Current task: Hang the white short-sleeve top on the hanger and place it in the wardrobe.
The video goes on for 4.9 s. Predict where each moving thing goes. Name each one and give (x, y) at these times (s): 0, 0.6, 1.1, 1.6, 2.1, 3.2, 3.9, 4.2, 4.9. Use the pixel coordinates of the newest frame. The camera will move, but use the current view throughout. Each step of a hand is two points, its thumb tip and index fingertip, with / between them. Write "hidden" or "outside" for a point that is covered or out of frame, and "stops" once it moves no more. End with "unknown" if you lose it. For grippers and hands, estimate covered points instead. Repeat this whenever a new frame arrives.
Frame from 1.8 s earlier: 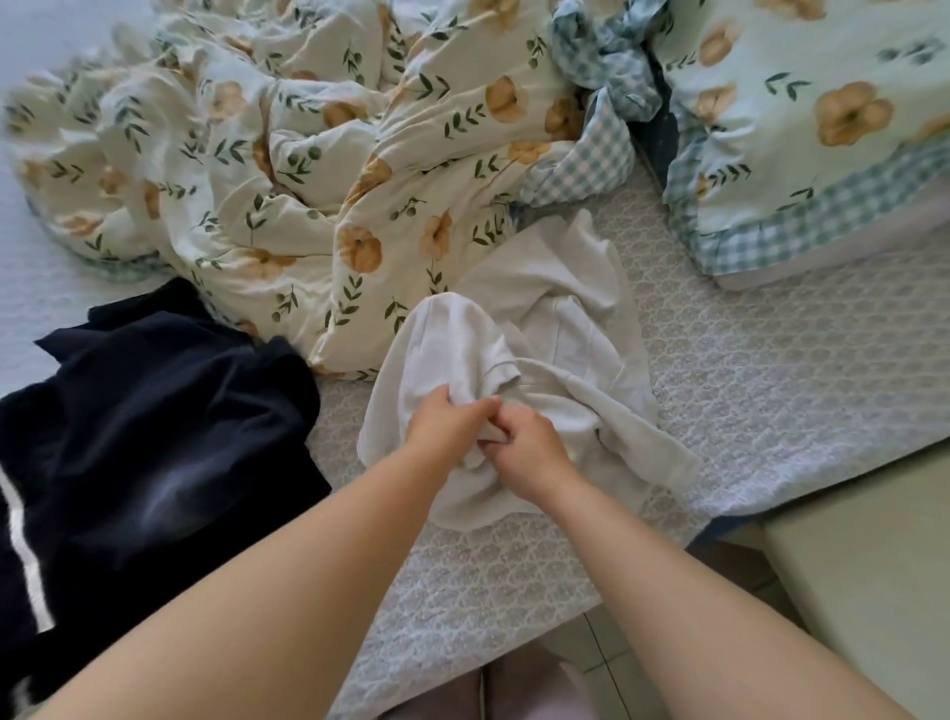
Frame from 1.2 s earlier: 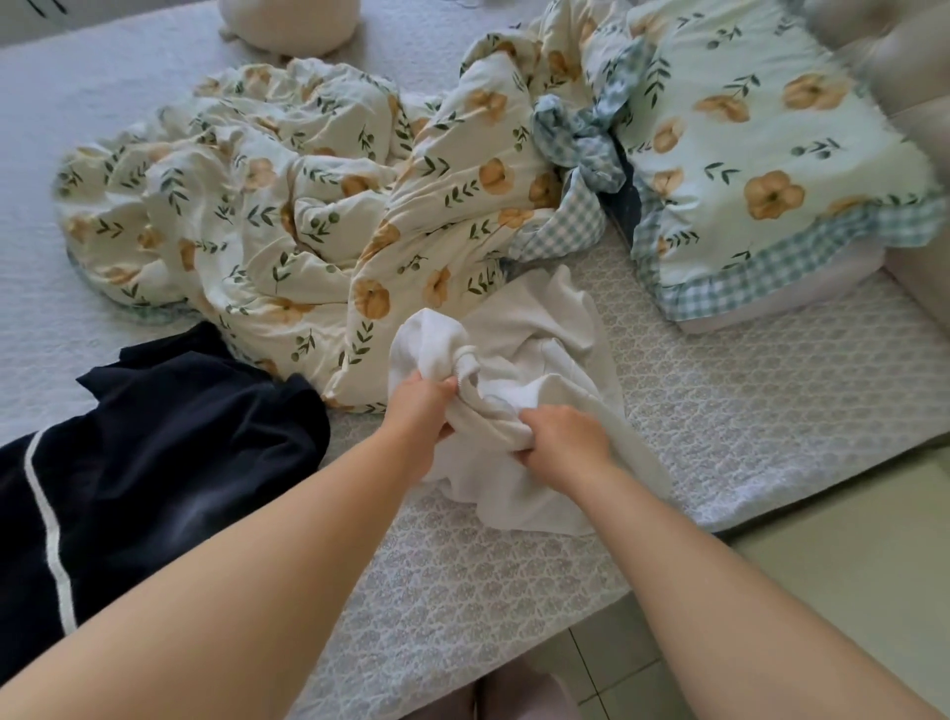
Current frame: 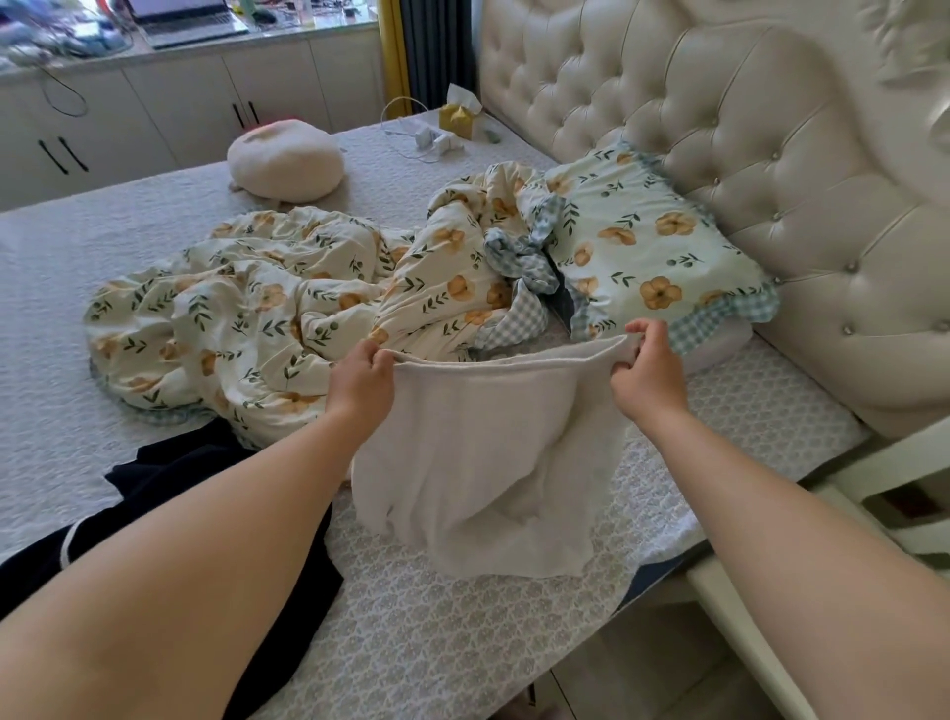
white short-sleeve top with red lettering: (490, 453) (511, 500) (530, 481) (548, 446) (568, 414) (523, 324) (538, 406) (493, 512) outside
left hand: (379, 351)/(390, 365) (474, 518)/(452, 505) (566, 406)/(566, 394) (587, 305)/(599, 293) (564, 276)/(563, 276) (461, 49)/(444, 89) (485, 211)/(463, 227) (429, 327)/(425, 358) (301, 687)/(335, 674)
right hand: (623, 365)/(623, 336) (646, 452)/(629, 467) (549, 357)/(541, 348) (560, 359)/(564, 334) (618, 293)/(608, 316) (799, 109)/(764, 119) (715, 213)/(694, 232) (656, 413)/(696, 403) outside

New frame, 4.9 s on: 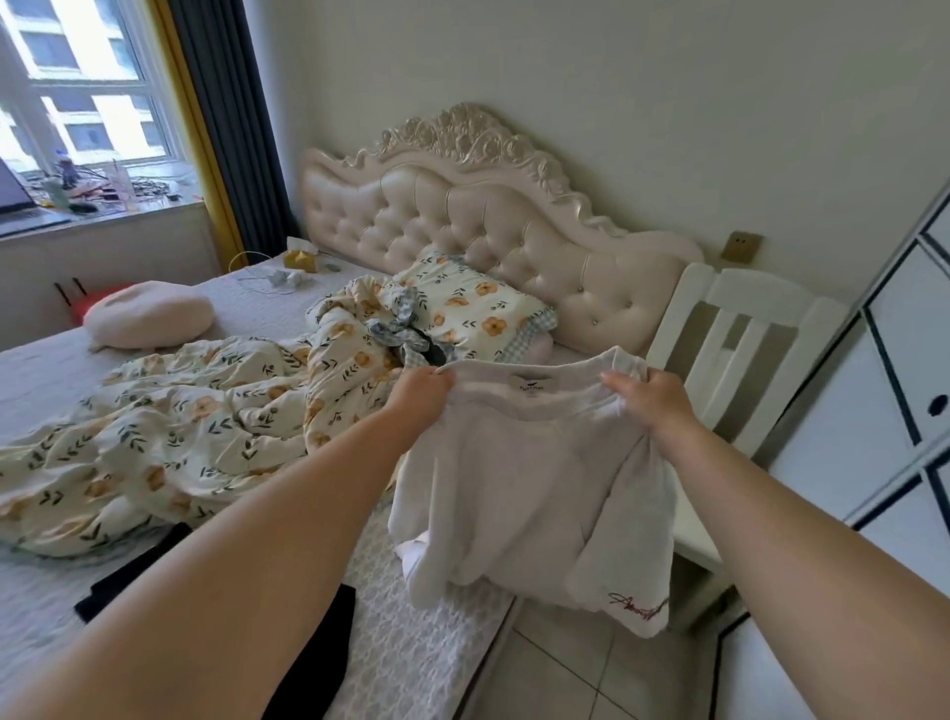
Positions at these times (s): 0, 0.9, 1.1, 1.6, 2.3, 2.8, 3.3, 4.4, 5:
white short-sleeve top with red lettering: (527, 490) outside outside hidden hidden hidden hidden hidden hidden
left hand: (450, 370)/(455, 376) (686, 453)/(645, 508) outside unknown
right hand: (600, 370)/(608, 383) outside unknown

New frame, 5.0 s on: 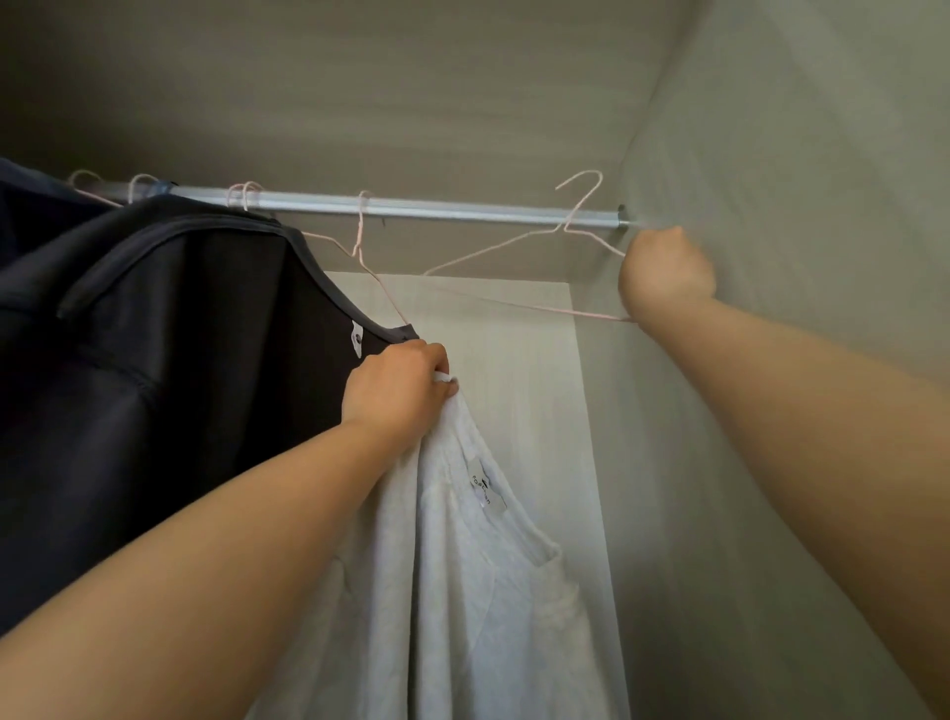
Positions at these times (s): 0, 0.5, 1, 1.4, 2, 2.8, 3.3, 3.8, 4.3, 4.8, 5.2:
white short-sleeve top with red lettering: (460, 601) outside outside outside hidden hidden hidden hidden hidden hidden hidden
pink wire hanger: (561, 255) (547, 320) (516, 491) (519, 643) outside outside outside hidden outside outside outside
left hand: (451, 368)/(438, 372) (410, 405)/(400, 402) (366, 555)/(359, 552) outside outside unknown
right hand: (661, 251)/(653, 249) (661, 347)/(666, 350) (699, 507)/(693, 507) (594, 613)/(602, 633) outside outside outside outside outside outside unknown

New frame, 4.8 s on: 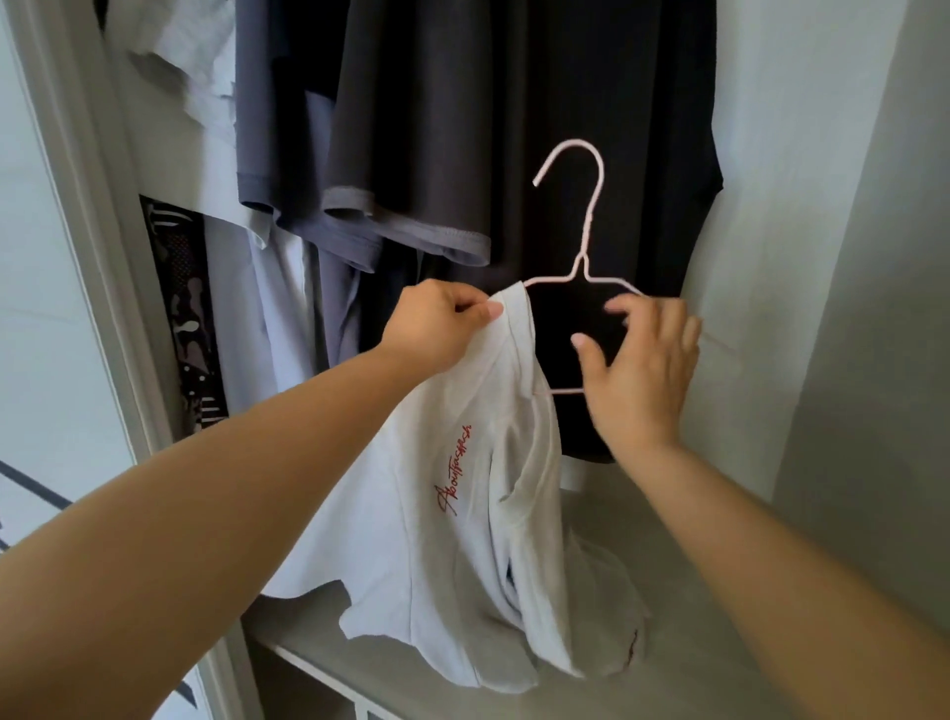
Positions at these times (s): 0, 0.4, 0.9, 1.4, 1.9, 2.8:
white short-sleeve top with red lettering: (468, 512) (456, 509) (470, 500) (493, 497) (514, 496) (536, 458)
pink wire hanger: (576, 312) (538, 280) (506, 279) (486, 298) (544, 320) (594, 220)
left hand: (497, 301)/(495, 316) (452, 281)/(457, 292) (418, 297)/(429, 305) (407, 320)/(406, 321) (456, 325)/(450, 326) (394, 252)/(402, 261)
right hand: (581, 332)/(605, 311) (562, 437)/(567, 437) (625, 431)/(629, 436) (676, 386)/(663, 389) (658, 298)/(659, 297) (678, 245)/(665, 250)

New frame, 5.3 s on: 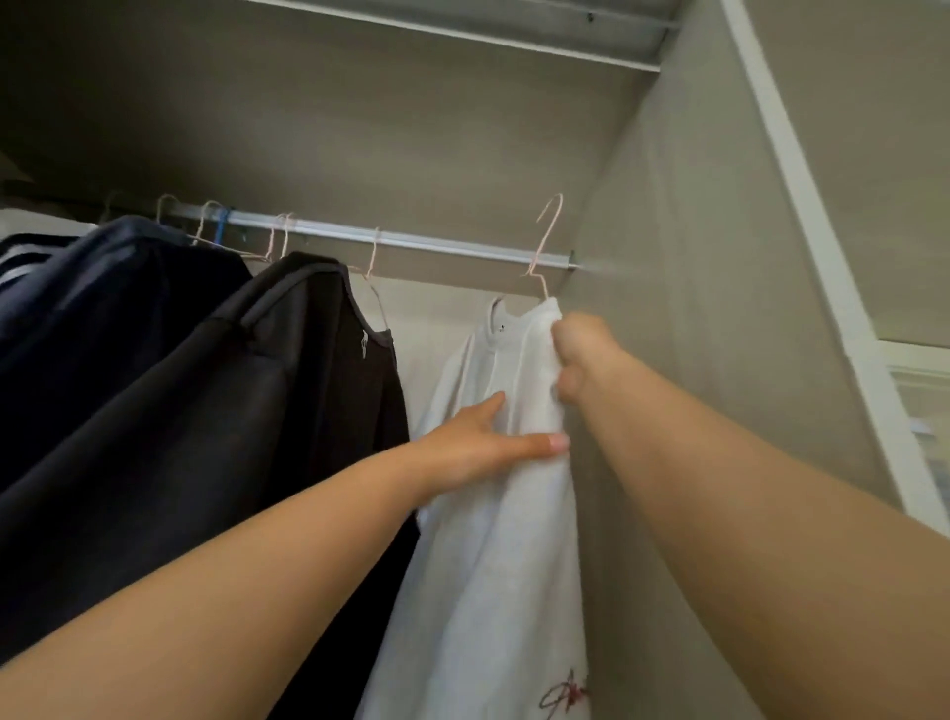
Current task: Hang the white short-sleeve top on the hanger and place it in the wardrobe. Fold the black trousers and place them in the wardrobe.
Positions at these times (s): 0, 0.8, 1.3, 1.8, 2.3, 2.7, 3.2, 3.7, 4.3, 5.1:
white short-sleeve top with red lettering: (497, 542) (461, 480) (455, 490) (432, 498) (443, 500) (404, 482) (326, 498) (327, 561) outside hidden
pink wire hanger: (531, 279) (513, 269) (496, 299) (490, 301) (492, 273) (425, 264) (390, 273) (391, 311) hidden hidden
left hand: (570, 434)/(509, 389) (433, 395)/(434, 384) (441, 403)/(434, 399) (423, 402)/(409, 408) (491, 385)/(448, 315) (397, 364)/(384, 318) (354, 362)/(354, 304) (287, 486)/(291, 440) unknown
right hand: (555, 329)/(549, 334) (527, 291)/(526, 310) (507, 317)/(516, 338) (485, 324)/(477, 328) (468, 297)/(458, 322) (406, 290)/(408, 297) (351, 262)/(354, 287) (338, 401)/(357, 358) unknown

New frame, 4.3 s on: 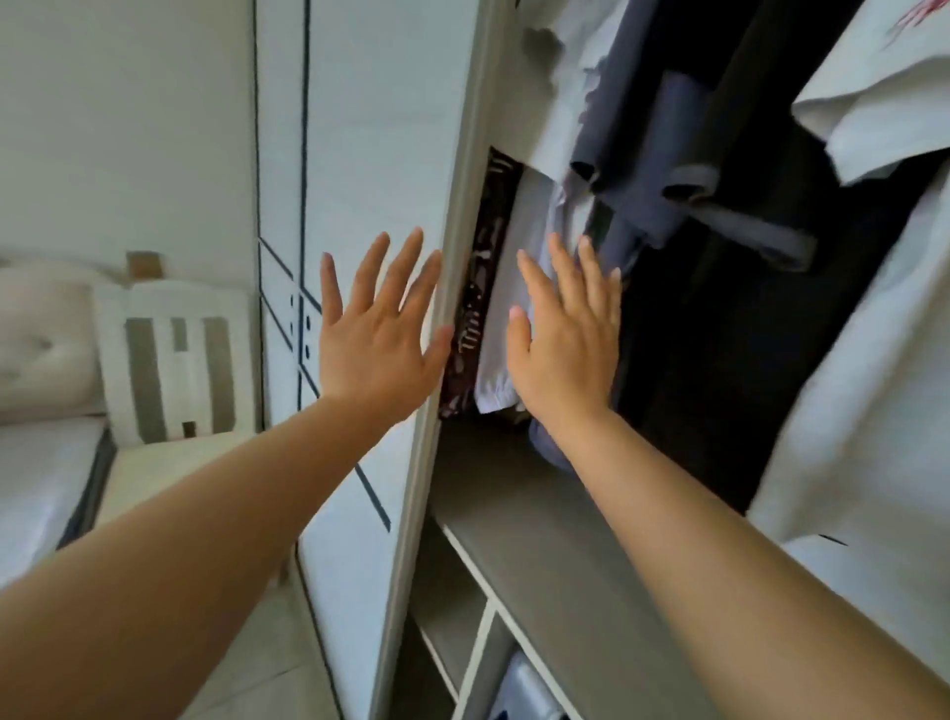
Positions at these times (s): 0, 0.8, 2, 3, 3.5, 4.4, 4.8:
left hand: (450, 314)/(431, 245) outside unknown
right hand: (516, 306)/(524, 257) outside outside outside outside outside outside

